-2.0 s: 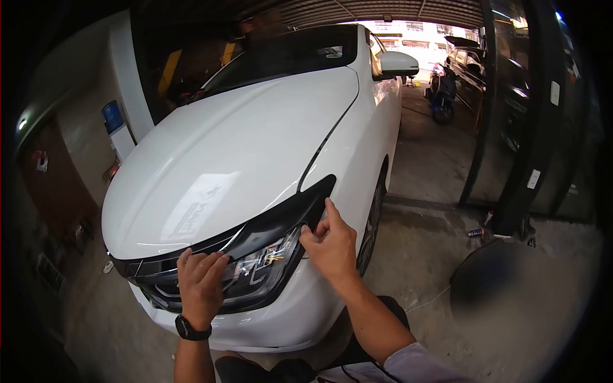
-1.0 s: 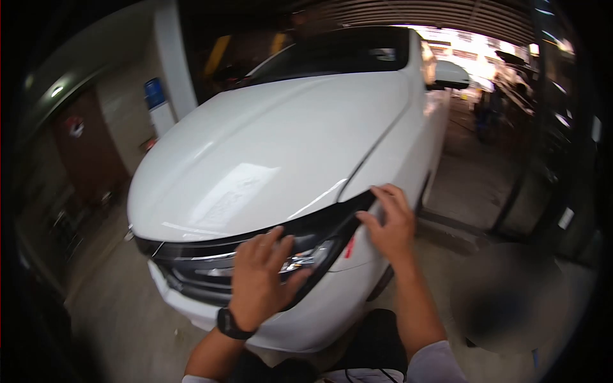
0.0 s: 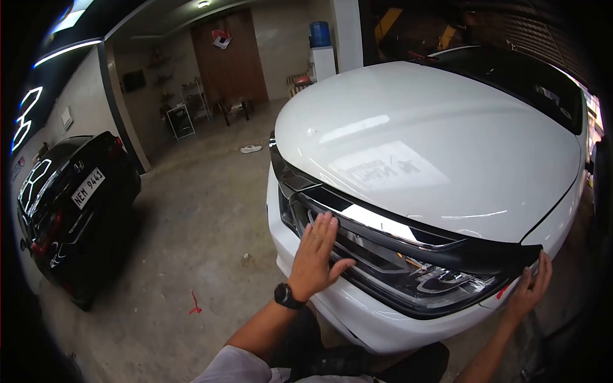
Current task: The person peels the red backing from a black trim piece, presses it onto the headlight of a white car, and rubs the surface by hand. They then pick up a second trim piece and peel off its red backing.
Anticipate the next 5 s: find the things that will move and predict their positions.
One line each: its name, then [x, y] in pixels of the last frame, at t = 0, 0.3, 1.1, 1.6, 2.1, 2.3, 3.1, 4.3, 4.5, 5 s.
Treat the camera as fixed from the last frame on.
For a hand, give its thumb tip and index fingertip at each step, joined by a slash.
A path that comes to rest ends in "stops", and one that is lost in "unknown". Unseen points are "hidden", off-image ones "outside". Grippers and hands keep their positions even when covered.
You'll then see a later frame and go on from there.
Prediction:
black headlight trim piece: [436, 257] [422, 253] [435, 234] [432, 230] [433, 244] [429, 244] [429, 225] [417, 221] stops
red tape backing strip: [502, 291] [502, 291] [502, 291] [502, 291] [502, 291] [502, 291] [506, 285] [425, 331] [402, 328] [324, 294]
left hand: [352, 261]/[335, 217] [353, 261]/[332, 214] [460, 303]/[488, 267] [470, 304]/[506, 263] [385, 288]/[394, 238] [348, 257]/[345, 212] [435, 315]/[458, 262] [428, 336]/[420, 339] [390, 346]/[382, 346] [281, 305]/[280, 306]
right hand: [529, 265]/[544, 250] [512, 270]/[539, 253] [515, 270]/[541, 255] [517, 271]/[542, 252] [516, 281]/[532, 252] [518, 282]/[534, 252] [497, 291]/[509, 286] [402, 377]/[406, 376] [411, 357]/[420, 349] [368, 335]/[370, 316]

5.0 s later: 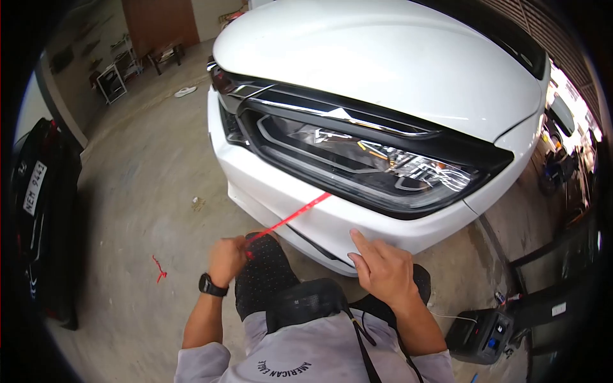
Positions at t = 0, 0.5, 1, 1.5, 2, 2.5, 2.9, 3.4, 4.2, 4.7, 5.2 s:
red tape backing strip: [287, 220] [229, 186] [221, 163] [273, 136] [223, 183] [238, 221] stops
slim metal utility knife: hidden hidden hidden hidden hidden hidden hidden hidden [498, 223] [500, 228] [246, 200]
left hand: [245, 243]/[243, 244] [177, 222]/[176, 224] [156, 194]/[156, 194] [236, 140]/[234, 139] [191, 144]/[186, 139] [266, 165]/[269, 101] [291, 175]/[288, 98] [353, 177]/[365, 81] [476, 146]/[488, 119] [474, 228]/[486, 199] [254, 206]/[264, 204]
right hand: [355, 254]/[354, 229] [346, 255]/[344, 233] [361, 252]/[359, 227] [374, 252]/[376, 228] [422, 243]/[439, 212] [437, 216]/[488, 149] [437, 213]/[487, 146] [441, 171]/[497, 120] [514, 215]/[515, 204] [537, 217]/[529, 185] [565, 189]/[556, 112]

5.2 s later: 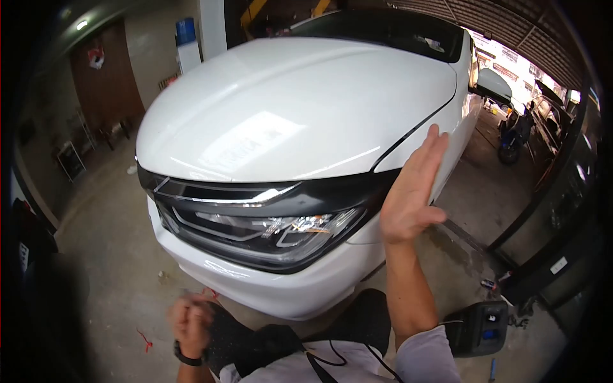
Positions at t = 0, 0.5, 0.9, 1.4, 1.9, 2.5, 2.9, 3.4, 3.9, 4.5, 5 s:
slim metal utility knife: [187, 299] [143, 277] [179, 288] [175, 289] [173, 291] [173, 293] [173, 290] [173, 293] [167, 292] [67, 247] hidden
left hand: [192, 303]/[201, 298] [148, 275]/[149, 270] [178, 291]/[186, 291] [176, 293]/[185, 295] [174, 294]/[184, 296] [175, 293]/[183, 296] [176, 293]/[184, 295] [172, 294]/[182, 297] [167, 291]/[171, 287] [70, 248]/[76, 247] unknown
right hand: [453, 244]/[455, 138] [403, 302]/[423, 195] [235, 356]/[197, 293] [172, 299]/[148, 255] [128, 262]/[118, 218] [118, 228]/[149, 134] [300, 118]/[273, 192] [454, 113]/[441, 153] [448, 181]/[415, 199] [401, 219]/[421, 181] [462, 369]/[460, 354]

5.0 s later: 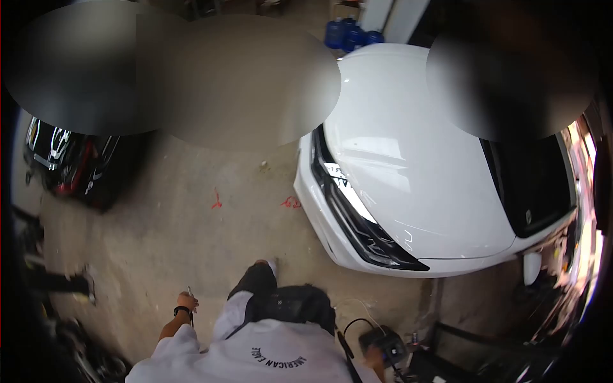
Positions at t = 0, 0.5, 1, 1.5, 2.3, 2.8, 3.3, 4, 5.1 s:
slim metal utility knife: [190, 293] [150, 250] [156, 332] [140, 299] [122, 240] hidden hidden outside [432, 47]
left hand: [192, 290]/[193, 292] [149, 248]/[148, 247] [158, 330]/[162, 334] [212, 354]/[216, 353] [120, 237]/[120, 237] [164, 143]/[165, 143] unknown
right hand: [364, 349]/[370, 342] [303, 288]/[306, 290] [204, 210]/[211, 214] [153, 198]/[155, 191] [296, 244]/[299, 246] [281, 155]/[285, 156] unknown

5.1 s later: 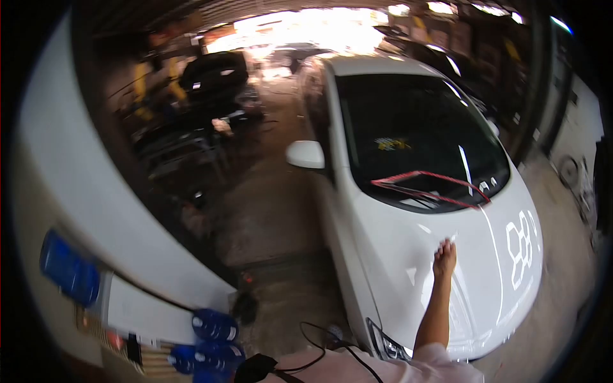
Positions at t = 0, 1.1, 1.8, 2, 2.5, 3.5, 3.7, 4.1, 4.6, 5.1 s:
black headlight trim piece: [431, 189] [431, 189] [433, 177] [423, 152] [309, 171] outside hidden hidden hidden hidden
left hand: [237, 359]/[238, 359] [257, 310]/[259, 311] [235, 308]/[237, 307] [244, 257]/[244, 254] [288, 106]/[324, 103] unknown
right hand: [448, 239]/[447, 238] [467, 199]/[467, 205] [408, 191]/[408, 191] [400, 197]/[398, 202] [348, 289]/[351, 296] unknown

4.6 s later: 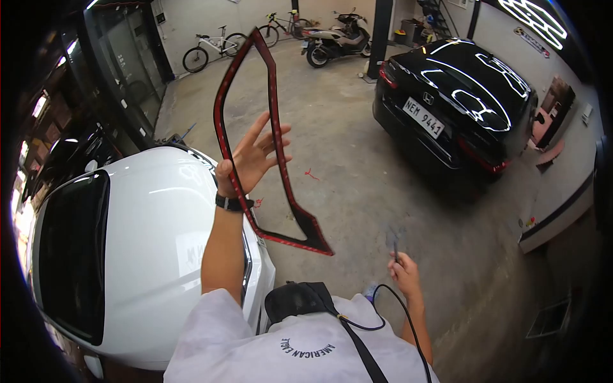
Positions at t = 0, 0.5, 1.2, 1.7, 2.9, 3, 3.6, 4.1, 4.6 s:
black headlight trim piece: [263, 153] [306, 222] [327, 198] [347, 180] [349, 196] stops
slim metal utility knife: [396, 251] [401, 171] [352, 124] [334, 125] [352, 152] [352, 153] [352, 153] [353, 154] [357, 152]
left hand: [226, 166]/[271, 113] [308, 191]/[329, 193] [319, 163]/[319, 166] [325, 134]/[318, 135] [332, 137]/[329, 145] stops
right hand: [392, 260]/[390, 252] [404, 176]/[402, 180] [346, 133]/[339, 134] [333, 132]/[335, 136] [355, 149]/[351, 154] [356, 150]/[351, 155] [356, 151]/[350, 156] [355, 151]/[350, 156] [358, 146]/[358, 152]

